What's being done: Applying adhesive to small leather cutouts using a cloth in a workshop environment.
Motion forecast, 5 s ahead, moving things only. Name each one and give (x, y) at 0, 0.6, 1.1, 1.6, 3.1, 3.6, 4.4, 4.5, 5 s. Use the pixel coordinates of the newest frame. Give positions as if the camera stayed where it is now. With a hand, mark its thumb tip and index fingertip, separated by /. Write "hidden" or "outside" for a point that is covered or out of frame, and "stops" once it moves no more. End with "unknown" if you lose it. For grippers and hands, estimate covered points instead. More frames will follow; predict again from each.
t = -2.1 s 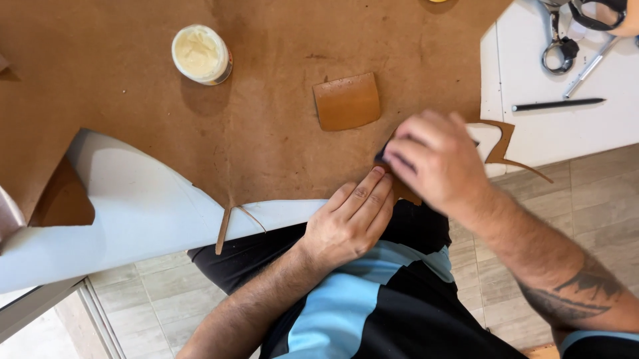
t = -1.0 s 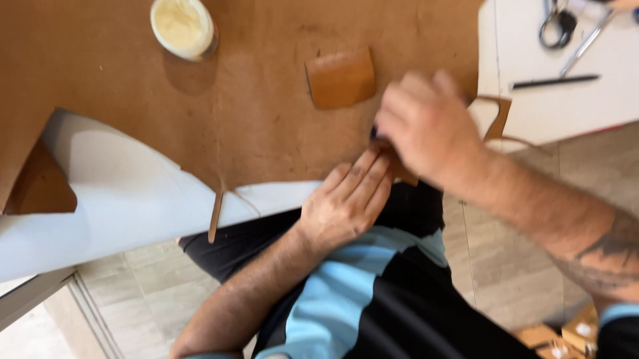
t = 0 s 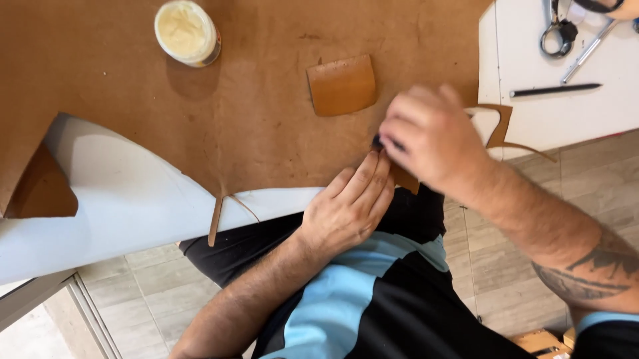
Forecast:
black cloth: (383, 143) (401, 130) (404, 128) (383, 164) (383, 157) (395, 131) (397, 131) (386, 151) (383, 152)
narrow rounded leather strip: (387, 142) (384, 145) (384, 149) hidden (392, 135) (378, 156) (379, 151) (385, 136) (388, 135)
left hand: (385, 195)/(389, 175) (387, 191)/(388, 172) (382, 189)/(385, 180) (365, 183)/(374, 175) (367, 140)/(395, 93) (363, 172)/(388, 94) (363, 167)/(385, 95) stops
right hand: (381, 141)/(385, 132) (393, 132)/(401, 123) (390, 127)/(397, 118) (373, 161)/(382, 155) (378, 170)/(388, 172) (406, 146)/(386, 130) (415, 142)/(394, 127) (402, 163)/(385, 150) (395, 162)/(386, 154)

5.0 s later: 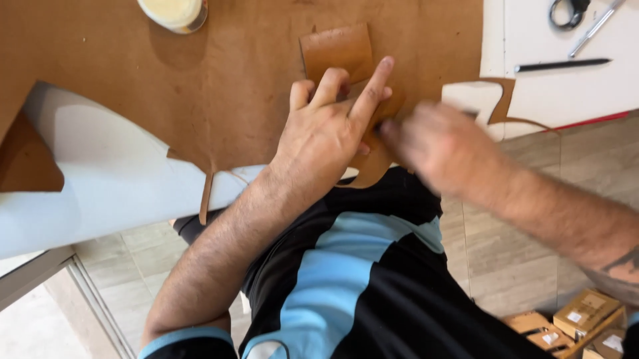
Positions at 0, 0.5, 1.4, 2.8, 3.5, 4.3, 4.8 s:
black cloth: (381, 128) (378, 136) (441, 121) (395, 101) (373, 125) (372, 122) (414, 82)
narrow rounded leather strip: (387, 110) (386, 114) (386, 115) (379, 132) (387, 102) (390, 102) (383, 131)
left hand: (358, 143)/(385, 64) (356, 152)/(388, 68) (363, 148)/(386, 67) (367, 143)/(384, 72) (362, 165)/(369, 147) (360, 167)/(371, 143) (365, 165)/(370, 144)
right hand: (394, 139)/(384, 130) (392, 154)/(373, 134) (370, 153)/(381, 157) (398, 109)/(405, 109) (370, 133)/(395, 142) (371, 130)/(399, 144) (418, 79)/(440, 98)

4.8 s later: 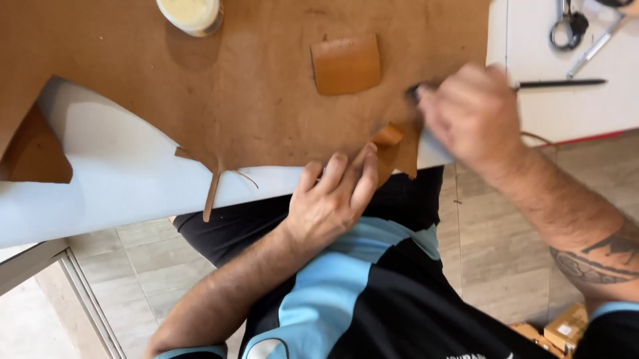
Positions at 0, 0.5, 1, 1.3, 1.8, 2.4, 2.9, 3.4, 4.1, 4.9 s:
black cloth: (416, 94) (411, 160) (415, 198) (379, 191) (409, 192) (389, 183) (396, 197) (404, 181) (398, 186) (400, 108)
narrow rounded leather strip: (384, 140) (373, 145) (377, 126) (377, 126) (377, 126) (377, 126) (377, 126) (377, 126) (377, 126) (371, 138)
left hand: (366, 171)/(372, 152) (360, 173)/(366, 164) (415, 227)/(397, 171) (355, 178)/(360, 176) (288, 172)/(296, 181) (357, 163)/(342, 165) (361, 202)/(375, 227) (380, 194)/(362, 203) (363, 180)/(358, 169) (369, 174)/(372, 171)
right hand: (420, 92)/(440, 110) (406, 156)/(392, 153) (452, 167)/(422, 161) (385, 229)/(385, 155) (476, 164)/(466, 155) (491, 221)/(432, 182) (420, 211)/(421, 196) (418, 233)/(448, 163) (402, 194)/(408, 164) (372, 120)/(378, 115)

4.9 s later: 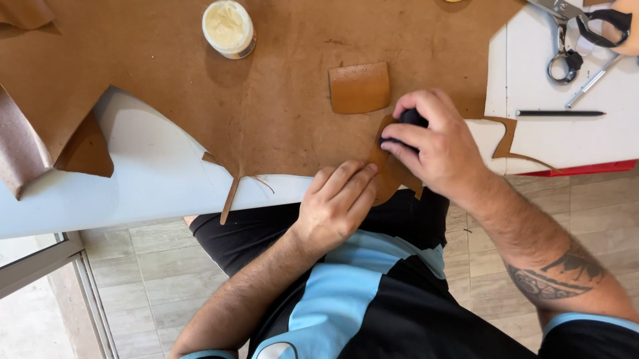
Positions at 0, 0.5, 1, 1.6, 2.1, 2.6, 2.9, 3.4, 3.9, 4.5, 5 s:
black cloth: (407, 126) (388, 125) (374, 147) (408, 125) (377, 155) (397, 112) (384, 157) (375, 152) (370, 175) (372, 161) (366, 176)
narrow rounded leather strip: (380, 152) (379, 153) (374, 162) (380, 150) (374, 164) (381, 143) (378, 152) (372, 167) (371, 171) (369, 176) (372, 169)
left hand: (377, 183)/(379, 180) (369, 184)/(370, 188) (373, 191)/(372, 187) (377, 190)/(378, 183) (372, 184)/(375, 180) (370, 183)/(376, 175) (369, 184)/(370, 183) (371, 192)/(373, 187) (368, 187)/(367, 186) (365, 183)/(363, 187) (364, 189)/(362, 187)
right hand: (382, 135)/(387, 131) (386, 121)/(391, 117) (365, 133)/(385, 139) (394, 120)/(394, 112) (371, 152)/(378, 144) (389, 115)/(397, 100) (377, 161)/(379, 151) (372, 148)/(383, 142) (361, 169)/(371, 165) (368, 153)/(381, 152) (356, 173)/(370, 169)

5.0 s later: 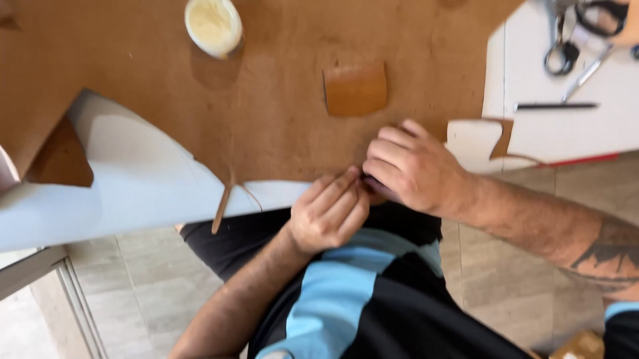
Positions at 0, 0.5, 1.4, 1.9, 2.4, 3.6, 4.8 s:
black cloth: (368, 179) (396, 142) (528, 140) (491, 130) (371, 87) (375, 82) (394, 81)
narrow rounded leather strip: (374, 171) (377, 164) (381, 159) stops
squarish leather cutout: (355, 89) (355, 89) (355, 89) (382, 101) (360, 107) (360, 99) (372, 101)
left hand: (369, 196)/(366, 192) (374, 196)/(376, 190) (366, 172)/(356, 150) (377, 121)/(365, 69) (351, 134)/(359, 125) (353, 124)/(359, 119) (354, 131)/(361, 125)
right hand: (359, 178)/(372, 172) (382, 136)/(393, 132) (570, 91)/(563, 94) (468, 111)/(471, 107) (365, 87)/(368, 78) (369, 83)/(373, 74) (389, 80)/(397, 73)

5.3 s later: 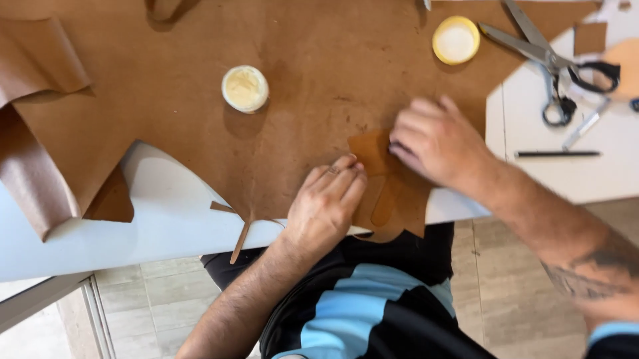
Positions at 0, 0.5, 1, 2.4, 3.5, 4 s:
black cloth: (396, 147) (368, 156) (368, 140) (391, 133) (378, 162) (364, 164)
squarish leather cutout: (372, 153) (365, 168) (361, 164) (377, 157) (365, 162) (351, 160)
left hand: (360, 178)/(369, 173) (343, 171)/(341, 131) (336, 172)/(329, 126) (352, 179)/(331, 127) (358, 183)/(334, 130) (355, 185)/(329, 125)
right hand: (390, 150)/(400, 143) (363, 155)/(375, 152) (360, 141)/(376, 137) (385, 138)/(401, 130) (381, 149)/(392, 157) (358, 159)/(373, 158)

